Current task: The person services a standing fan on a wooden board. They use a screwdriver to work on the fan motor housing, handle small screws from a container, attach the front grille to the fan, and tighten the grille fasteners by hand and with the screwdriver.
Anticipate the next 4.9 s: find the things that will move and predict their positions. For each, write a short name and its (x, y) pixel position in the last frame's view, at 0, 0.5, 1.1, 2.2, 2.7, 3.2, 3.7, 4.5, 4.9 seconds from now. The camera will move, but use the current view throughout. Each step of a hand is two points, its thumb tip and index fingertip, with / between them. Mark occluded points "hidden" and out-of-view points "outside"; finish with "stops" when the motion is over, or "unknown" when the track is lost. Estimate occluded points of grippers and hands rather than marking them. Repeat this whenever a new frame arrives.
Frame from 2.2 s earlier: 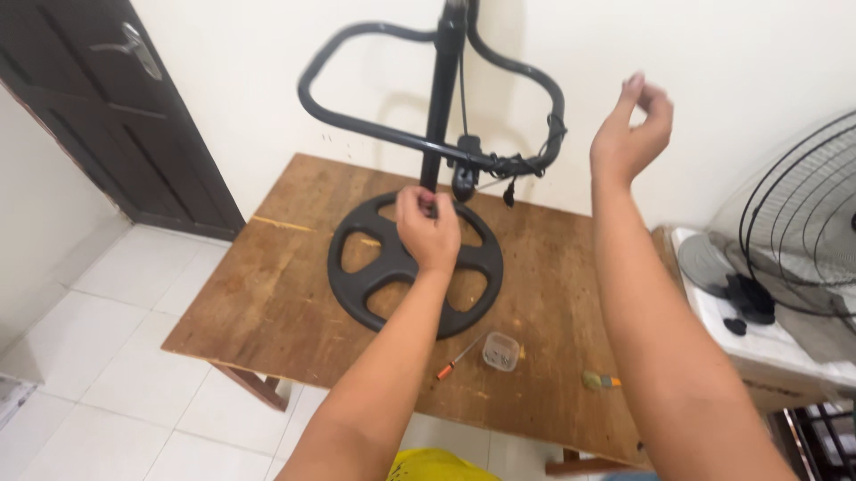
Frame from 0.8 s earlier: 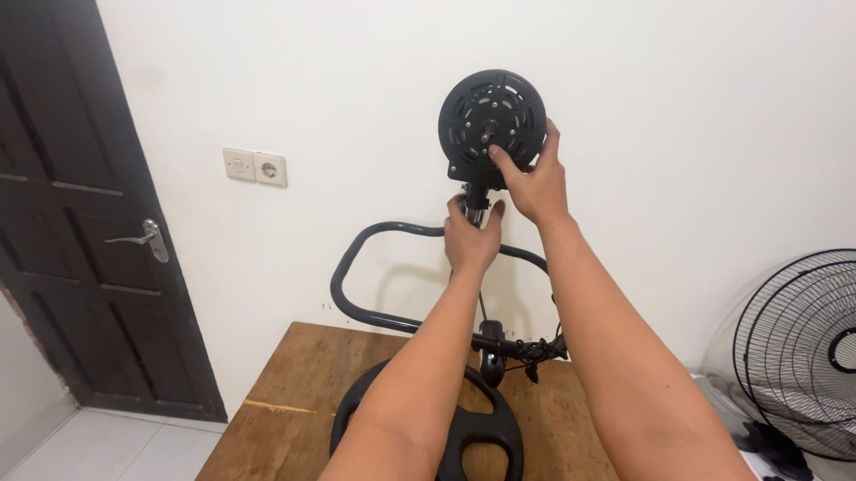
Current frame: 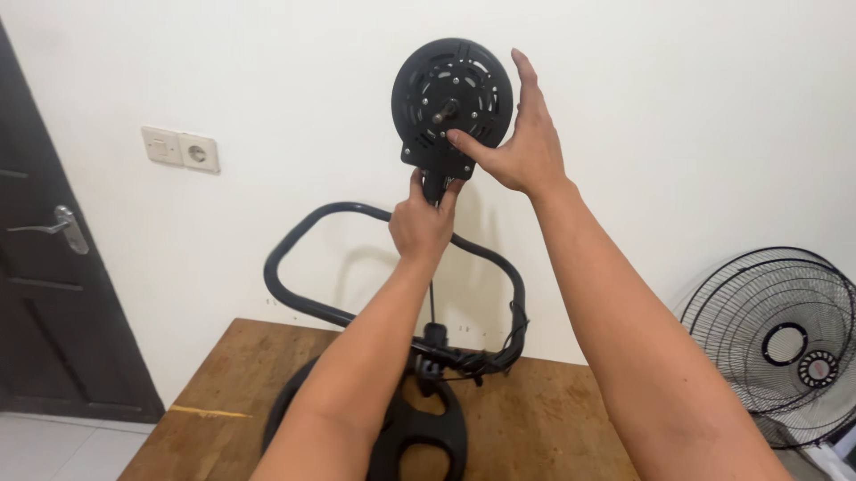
black standing fan body with motor and base: (431, 203) (417, 264) (446, 330) (463, 377) (466, 388) (475, 392) (469, 394) (476, 391) (476, 391)
left hand: (462, 180)/(423, 170) (568, 213)/(535, 206) (626, 312)/(587, 304) (630, 414)/(582, 397) (613, 420)/(568, 408) (609, 428)/(565, 413) (595, 441)/(574, 412) outside outside
right hand: (454, 139)/(526, 48) (594, 162)/(669, 121) (662, 278)/(711, 263) (656, 398)/(676, 402) (634, 405)/(641, 405) (632, 414)/(636, 418) (627, 421)/(657, 425) (602, 477)/(606, 478) outside

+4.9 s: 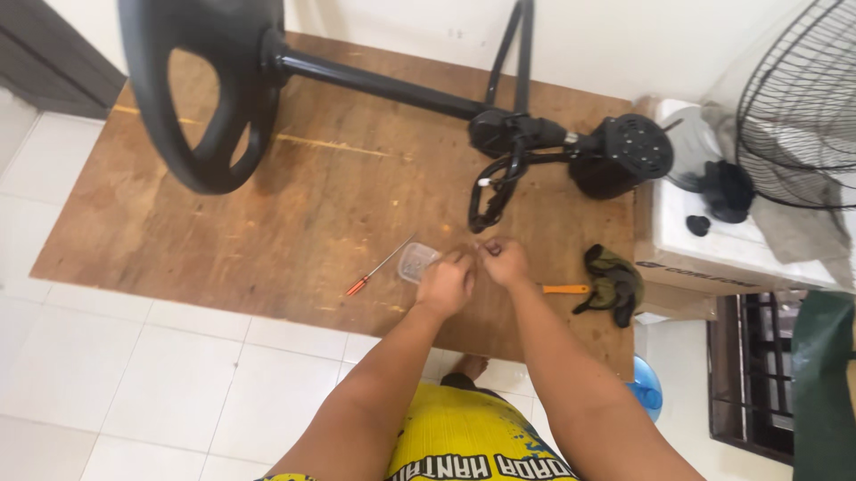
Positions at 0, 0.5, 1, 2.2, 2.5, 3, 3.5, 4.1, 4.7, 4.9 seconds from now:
orange-handled screwdriver: (374, 271) (375, 270) (418, 284) (653, 96) (685, 70) (686, 74) (683, 77) hidden hidden hidden
small clear plastic screw container: (417, 262) (416, 265) (456, 265) (558, 237) stops
left hand: (470, 273)/(468, 267) (374, 292)/(366, 273) (410, 296)/(409, 285) (663, 94)/(652, 92) (696, 74)/(677, 77) (695, 80)/(677, 80) (694, 86)/(673, 87) (686, 85)/(674, 83) (632, 96)/(630, 97) (654, 104)/(656, 107)
right hand: (473, 241)/(482, 248) (427, 269)/(436, 267) (470, 272)/(475, 267) (638, 182)/(639, 195) (616, 155)/(660, 133) stops

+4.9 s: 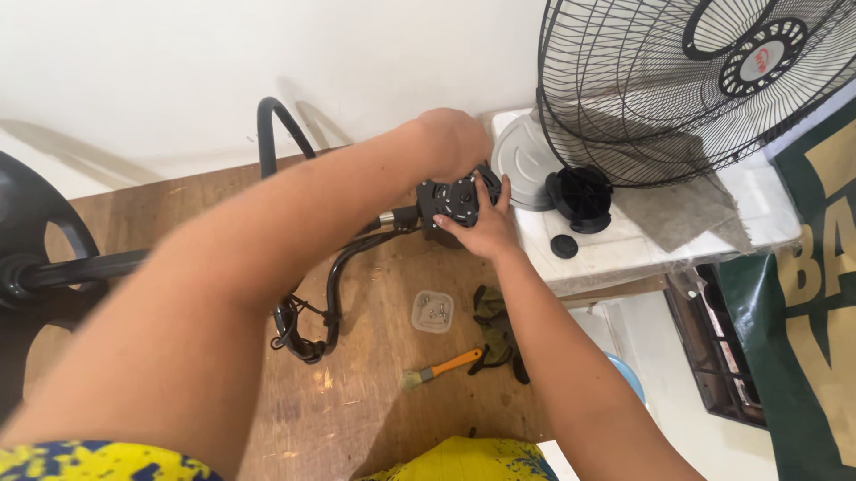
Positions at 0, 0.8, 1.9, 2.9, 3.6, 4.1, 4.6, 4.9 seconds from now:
black standing fan body with motor and base: (247, 240) (234, 246) (230, 247) (241, 243) stops
orange-handled screwdriver: hidden hidden hidden (397, 274) (381, 325) (371, 348) stops
left hand: (441, 166)/(449, 165) (443, 160)/(444, 154) (445, 157)/(441, 156) (394, 287)/(391, 289) (393, 339)/(385, 335) (440, 301)/(428, 306) (560, 162)/(542, 173) (538, 29)/(527, 69)
right hand: (437, 223)/(483, 174) (435, 221)/(480, 169) (435, 223)/(479, 170) (449, 233)/(498, 199) (452, 316)/(468, 302) (541, 263)/(557, 263) (609, 120)/(634, 115) outside

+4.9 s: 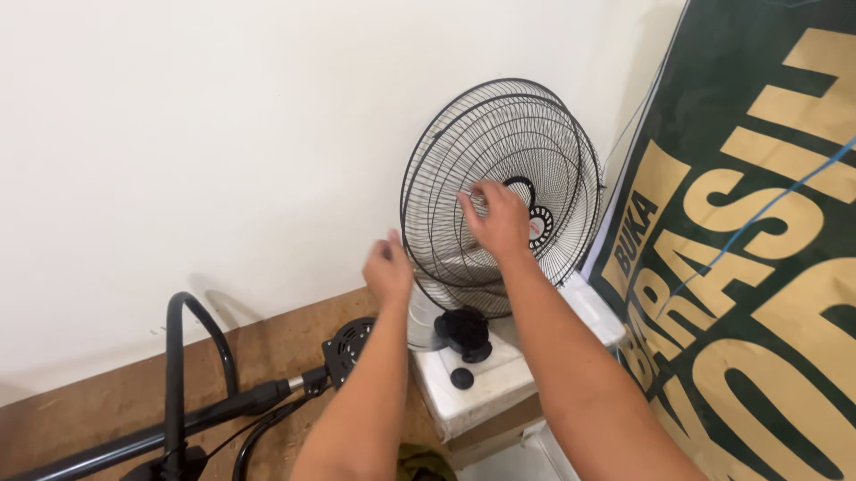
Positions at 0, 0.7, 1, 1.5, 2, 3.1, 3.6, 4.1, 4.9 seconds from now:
black standing fan body with motor and base: (140, 438) (140, 438) (140, 438) (140, 438) (140, 438) (140, 438) (140, 438) (117, 462) (90, 470)
black wire grille with open center ring: (514, 198) (515, 195) (506, 203) (441, 184) (330, 211) (307, 366) (317, 358) (328, 341) (324, 334)
black wire grille with red logo hub: (535, 227) (539, 221) (543, 222) (557, 218) (548, 218) (529, 235) stops
left hand: (397, 227)/(397, 250) (417, 161)/(427, 183) (417, 152)/(421, 177) (317, 131)/(317, 159) (55, 184)/(115, 207) (88, 432)/(94, 454) (114, 443)/(127, 447) (207, 441)/(177, 441) (167, 456)/(147, 466)
right hand: (461, 196)/(475, 191) (425, 151)/(441, 133) (432, 156)/(450, 135) (446, 164)/(463, 139) (444, 158)/(451, 137) (450, 293)/(441, 320) (457, 313)/(442, 323) (457, 321)/(440, 324) (453, 320)/(437, 323)

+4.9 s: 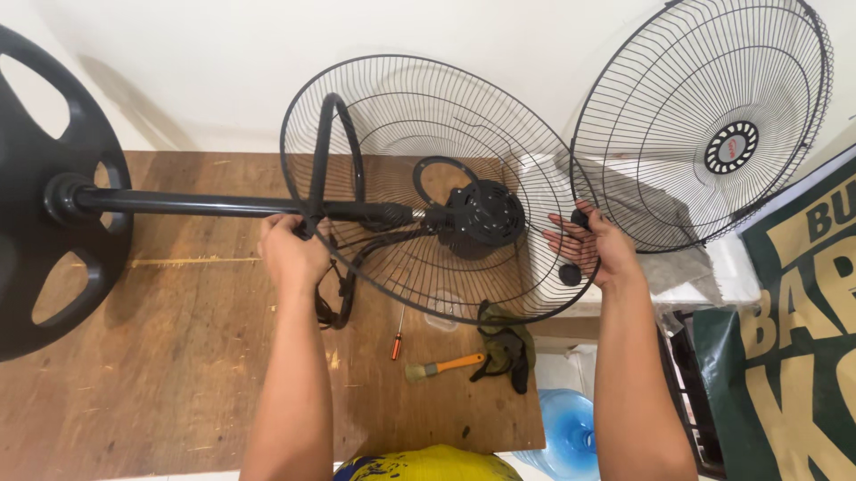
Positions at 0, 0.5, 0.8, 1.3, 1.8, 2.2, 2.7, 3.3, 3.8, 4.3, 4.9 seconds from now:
black standing fan body with motor and base: (274, 207) (286, 207) (284, 207) (280, 206) (239, 209) (219, 214) stops
black wire grille with open center ring: (445, 183) (440, 186) (440, 183) (444, 188) (434, 198) (431, 183) (439, 212) (437, 217) stops
left hand: (326, 223)/(308, 225) (345, 222)/(322, 224) (305, 218)/(315, 216) (267, 174)/(274, 188) (215, 185)/(215, 197) (184, 184)/(203, 205) (363, 230)/(311, 205) (427, 240)/(402, 207) (447, 258)/(403, 206) (442, 266)/(401, 207) (442, 264)/(397, 209)
right hand: (598, 209)/(577, 207) (590, 204)/(571, 201) (587, 201)/(568, 198) (589, 206)/(570, 201) (577, 212)/(560, 207) (577, 207)/(558, 203) (581, 216)/(564, 211) (546, 228)/(548, 235) (464, 235)/(483, 202) (455, 245)/(469, 211) (453, 243)/(466, 208)

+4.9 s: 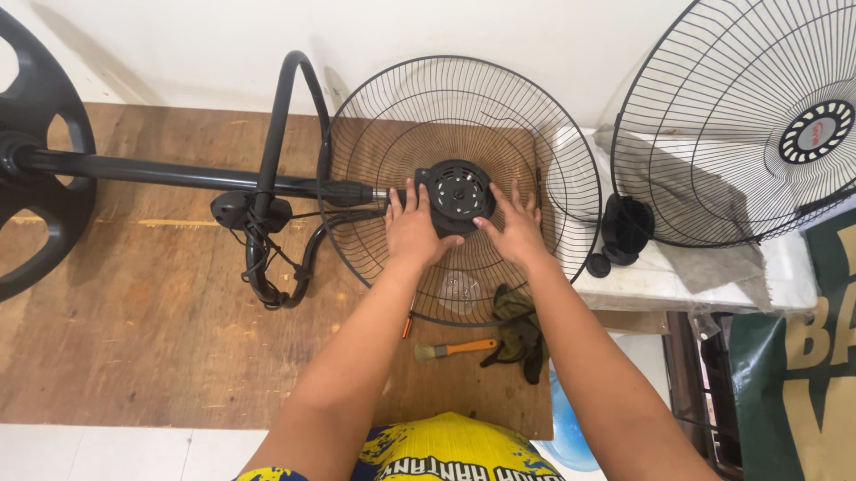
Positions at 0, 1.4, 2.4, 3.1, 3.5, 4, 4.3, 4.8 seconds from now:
left hand: (461, 244)/(417, 182) (458, 248)/(412, 200) (468, 251)/(428, 187) stops
right hand: (475, 222)/(492, 185) (471, 222)/(486, 180) (471, 217)/(480, 171) stops

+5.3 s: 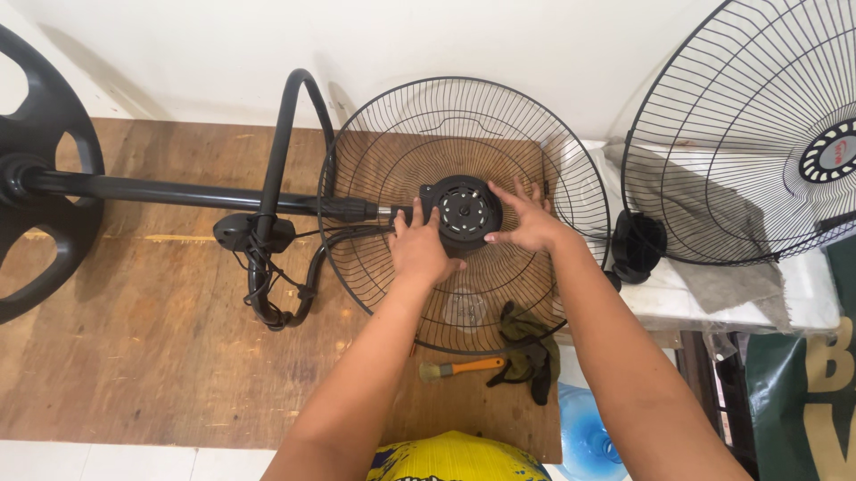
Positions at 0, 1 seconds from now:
left hand: (462, 272)/(432, 207) (466, 312)/(458, 311)
right hand: (488, 246)/(490, 184) (494, 237)/(501, 220)

